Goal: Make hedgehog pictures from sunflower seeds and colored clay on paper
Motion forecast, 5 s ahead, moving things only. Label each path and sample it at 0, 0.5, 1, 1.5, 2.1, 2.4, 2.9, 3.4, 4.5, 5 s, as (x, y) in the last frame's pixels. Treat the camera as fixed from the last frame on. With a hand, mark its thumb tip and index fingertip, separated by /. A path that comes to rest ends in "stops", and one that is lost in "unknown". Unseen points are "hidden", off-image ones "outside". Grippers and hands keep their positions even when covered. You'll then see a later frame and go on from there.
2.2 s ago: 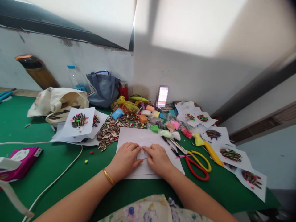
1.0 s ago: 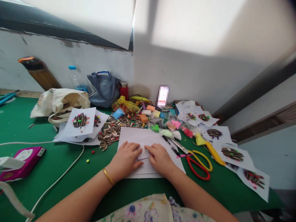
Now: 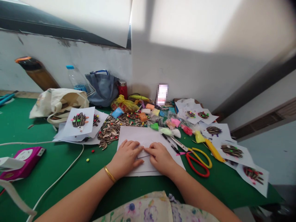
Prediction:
left hand: (142, 161)/(145, 149) (142, 160)/(145, 149) (142, 157)/(145, 148) (142, 157)/(145, 148) (142, 156)/(144, 147) (141, 152)/(140, 148) (140, 150)/(139, 148) (136, 149)/(138, 148) stops

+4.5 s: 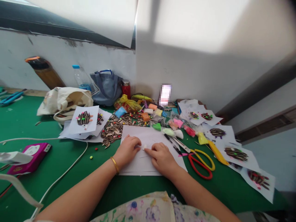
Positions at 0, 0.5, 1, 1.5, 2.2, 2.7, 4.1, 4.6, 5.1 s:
left hand: (139, 148)/(141, 147) (138, 149)/(141, 148) (140, 151)/(144, 150) (139, 152)/(145, 150) (139, 153)/(145, 150) (139, 153)/(146, 149) (138, 150)/(143, 150) (139, 153)/(145, 152) (143, 154)/(146, 142)
right hand: (154, 156)/(145, 150) (151, 157)/(142, 151) (155, 151)/(147, 141) (156, 148)/(148, 141) (156, 148)/(148, 141) (156, 148)/(148, 142) (150, 156)/(142, 152) (155, 150)/(146, 144) (158, 146)/(151, 141)

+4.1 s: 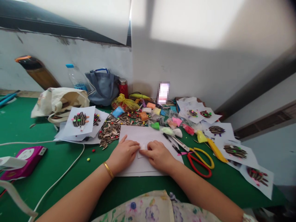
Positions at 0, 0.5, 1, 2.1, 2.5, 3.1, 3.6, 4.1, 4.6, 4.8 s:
pink plastic clay tool: (182, 154) (182, 154) (182, 154) hidden hidden (181, 156) (176, 138) (151, 142) (148, 145) (148, 145)
left hand: (136, 151)/(142, 150) (137, 153)/(144, 152) (141, 154)/(144, 142) (140, 154)/(142, 142) (140, 155)/(143, 143) (139, 155)/(142, 145) (138, 156)/(143, 146) (139, 155)/(146, 150) (140, 156)/(147, 147) (140, 155)/(146, 147)
right hand: (149, 156)/(140, 152) (154, 150)/(145, 144) (156, 145)/(149, 141) (184, 153)/(181, 153) (180, 150)/(177, 150) (187, 155)/(182, 154) (178, 140)/(175, 139) (153, 142)/(148, 142) (148, 145)/(147, 145) (148, 145)/(146, 145)

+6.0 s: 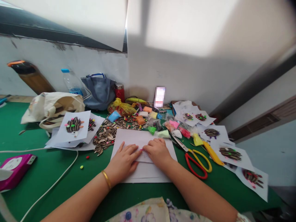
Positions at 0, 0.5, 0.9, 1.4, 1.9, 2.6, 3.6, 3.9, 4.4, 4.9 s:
small white paper card: (142, 153) (142, 153) (142, 153) (142, 153) (143, 154) (140, 146) stops
pink plastic clay tool: (145, 150) (145, 151) (147, 147) (149, 144) (151, 144) (148, 145) (143, 150) stops
right hand: (146, 149)/(144, 150) (147, 150)/(145, 151) (149, 148)/(145, 146) (152, 145)/(149, 143) (154, 145)/(153, 146) (149, 146)/(147, 145) (144, 151)/(142, 151) (144, 151)/(142, 150) (145, 152)/(143, 152) (147, 152)/(144, 152)

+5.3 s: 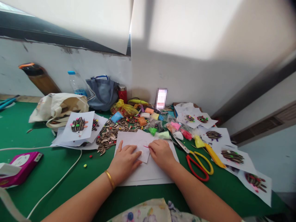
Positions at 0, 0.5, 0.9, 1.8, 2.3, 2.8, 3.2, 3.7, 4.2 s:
small white paper card: (142, 146) (142, 152) (142, 152) (143, 155) stops
pink plastic clay tool: (148, 147) (145, 147) (151, 147) (148, 153) (149, 154) (149, 154) (150, 156) stops
right hand: (150, 148)/(149, 149) (148, 149)/(144, 146) (152, 148)/(149, 148) (150, 154)/(149, 155) (151, 155)/(149, 156) (151, 156)/(150, 157) stops

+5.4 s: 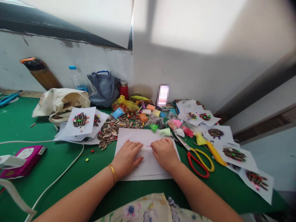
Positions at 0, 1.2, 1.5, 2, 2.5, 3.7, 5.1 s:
small white paper card: (145, 153) (145, 159) stops
left hand: (142, 158)/(145, 146) (143, 160)/(145, 151) (145, 162)/(146, 149) (146, 162)/(147, 147) (146, 162)/(147, 147) (146, 162)/(147, 147) (148, 164)/(147, 145)
right hand: (153, 148)/(151, 149) (155, 147)/(150, 141) (152, 146)/(150, 144) (151, 148)/(150, 149) (152, 150)/(150, 151) (151, 148)/(150, 150) (152, 146)/(151, 147)

